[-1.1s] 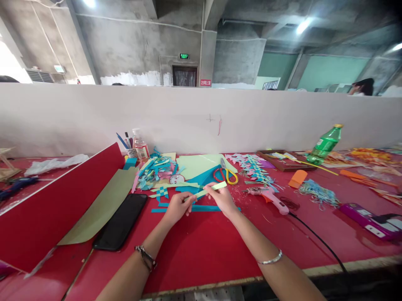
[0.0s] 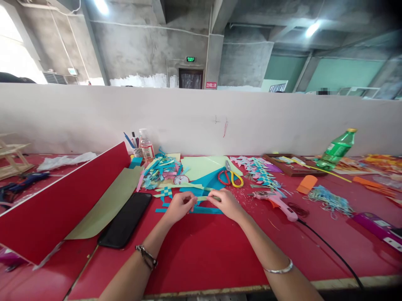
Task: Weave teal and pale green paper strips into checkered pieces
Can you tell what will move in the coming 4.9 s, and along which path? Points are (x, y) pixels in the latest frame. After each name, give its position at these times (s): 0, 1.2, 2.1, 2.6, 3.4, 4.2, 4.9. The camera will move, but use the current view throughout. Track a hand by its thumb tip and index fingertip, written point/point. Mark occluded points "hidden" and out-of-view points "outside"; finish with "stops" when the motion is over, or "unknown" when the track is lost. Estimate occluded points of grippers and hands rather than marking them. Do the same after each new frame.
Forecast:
pale green paper strip: (202, 198) (209, 209) (209, 209) (209, 209) (209, 209) (204, 209) (218, 191)
curved teal paper strip: hidden (199, 184) (210, 161) (201, 164) stops
teal paper strip: (204, 208) (204, 208) (204, 208) (204, 208) (204, 208) (204, 208) (192, 199)
left hand: (198, 198)/(196, 206) (197, 201)/(194, 186) (201, 207)/(199, 197) (200, 210)/(201, 205) (194, 202)/(190, 205) (188, 188)/(188, 201) (176, 181)/(177, 188)
right hand: (208, 197)/(209, 202) (204, 182)/(201, 181) (215, 163)/(210, 159) (203, 199)/(200, 193) (211, 193)/(210, 195) (197, 205)/(195, 202) (215, 181)/(214, 183)

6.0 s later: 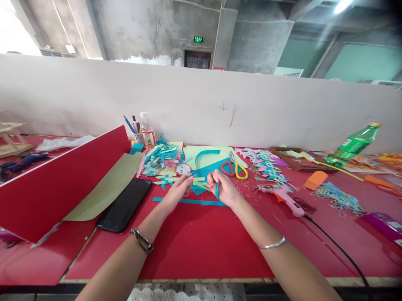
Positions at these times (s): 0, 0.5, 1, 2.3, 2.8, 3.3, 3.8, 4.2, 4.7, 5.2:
teal paper strip: (210, 186) (205, 189) (204, 184) (207, 177) (203, 183) (200, 182) (202, 174) stops
right hand: (215, 170)/(217, 183) (211, 171)/(200, 172) (210, 172)/(202, 176) (218, 171)/(219, 161) (206, 182)/(204, 187) (206, 180)/(205, 184) (215, 172)/(215, 176) (221, 167)/(220, 176) (221, 168)/(223, 180) (219, 169)/(224, 180)

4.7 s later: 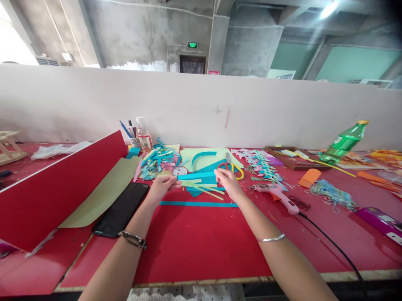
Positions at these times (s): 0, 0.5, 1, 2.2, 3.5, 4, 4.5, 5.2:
long teal paper strip: (195, 204) (195, 204) (195, 204) (195, 207) (194, 206) (197, 206) (197, 206) (206, 194)
left hand: (178, 177)/(178, 180) (178, 179)/(177, 182) (170, 174)/(170, 178) (176, 180)/(177, 183) (184, 185)/(184, 189) (185, 186)/(185, 190) (184, 182)/(183, 187) (185, 180)/(187, 180)
right hand: (216, 170)/(219, 181) (214, 171)/(219, 181) (212, 175)/(213, 173) (201, 205)/(182, 211) (191, 204)/(175, 203) (190, 206)/(180, 208) (190, 205)/(179, 200) (197, 189)/(192, 182)

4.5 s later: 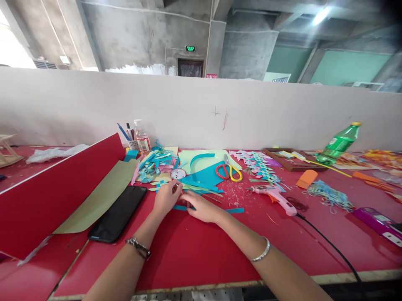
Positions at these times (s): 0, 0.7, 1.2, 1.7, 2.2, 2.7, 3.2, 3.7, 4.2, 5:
long teal paper strip: (195, 209) (203, 197) (195, 201) (201, 189) (201, 188) (195, 188) (194, 185) (193, 185) (193, 184) (194, 180)
left hand: (182, 185)/(181, 190) (183, 183)/(185, 182) (202, 198)/(202, 191) (200, 193)/(204, 202) (195, 196)/(196, 204) (189, 191)/(191, 195) (187, 186)/(187, 189) (187, 185)/(187, 189) (186, 184)/(186, 186) (180, 181)/(180, 182)
right hand: (188, 208)/(177, 203) (195, 191)/(190, 184) (201, 182)/(200, 170) (205, 177)/(202, 167) (207, 182)/(202, 174) (199, 190)/(197, 194) (201, 186)/(200, 191) (202, 187)/(203, 190) (205, 185)/(206, 188) (211, 175)/(210, 178)

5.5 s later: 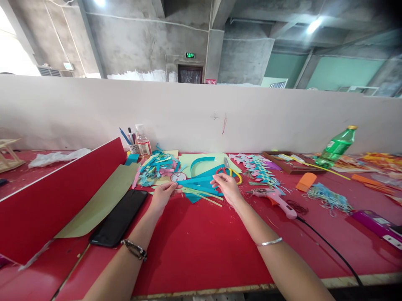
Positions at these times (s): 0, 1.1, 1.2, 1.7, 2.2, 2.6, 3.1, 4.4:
pale green paper strip: (209, 199) (209, 199) (209, 199) (209, 199) (209, 199) (209, 199) hidden (206, 184)
long teal paper strip: (195, 181) (195, 183) (196, 183) (196, 183) (205, 188) (199, 183) (188, 213) (184, 201)
right hand: (215, 176)/(214, 178) (215, 175)/(207, 179) (218, 173)/(202, 178) (202, 186)/(194, 183) (201, 185)/(204, 194) (214, 174)/(214, 182) (201, 191)/(204, 198) (207, 180)/(206, 180)

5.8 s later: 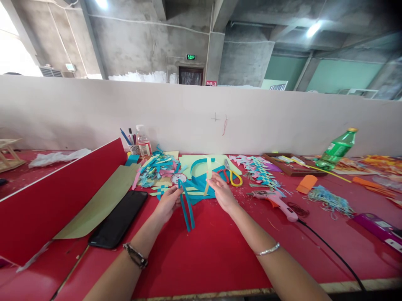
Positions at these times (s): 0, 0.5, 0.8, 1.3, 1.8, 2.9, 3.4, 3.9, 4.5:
pale green paper strip: (209, 176) (214, 181) (214, 179) (212, 181) (218, 176) (213, 176) (212, 177) (210, 186) (195, 187)
long teal paper strip: (187, 207) (192, 192) (194, 192) (195, 188) (192, 179) (192, 177) (192, 177) (191, 178) (187, 177)
left hand: (185, 189)/(183, 191) (190, 194)/(188, 191) (192, 193)/(193, 196) (194, 195)/(193, 198) (191, 192)/(191, 193) (189, 190)/(189, 192) (190, 192)/(190, 194) (188, 190)/(189, 192) (183, 186)/(184, 188)
right hand: (209, 180)/(208, 178) (215, 179)/(214, 179) (214, 180)/(213, 180) (213, 179)/(213, 179) (220, 176)/(219, 174) (214, 176)/(213, 176) (217, 174)/(217, 174) (212, 179)/(210, 181) (196, 192)/(195, 195)

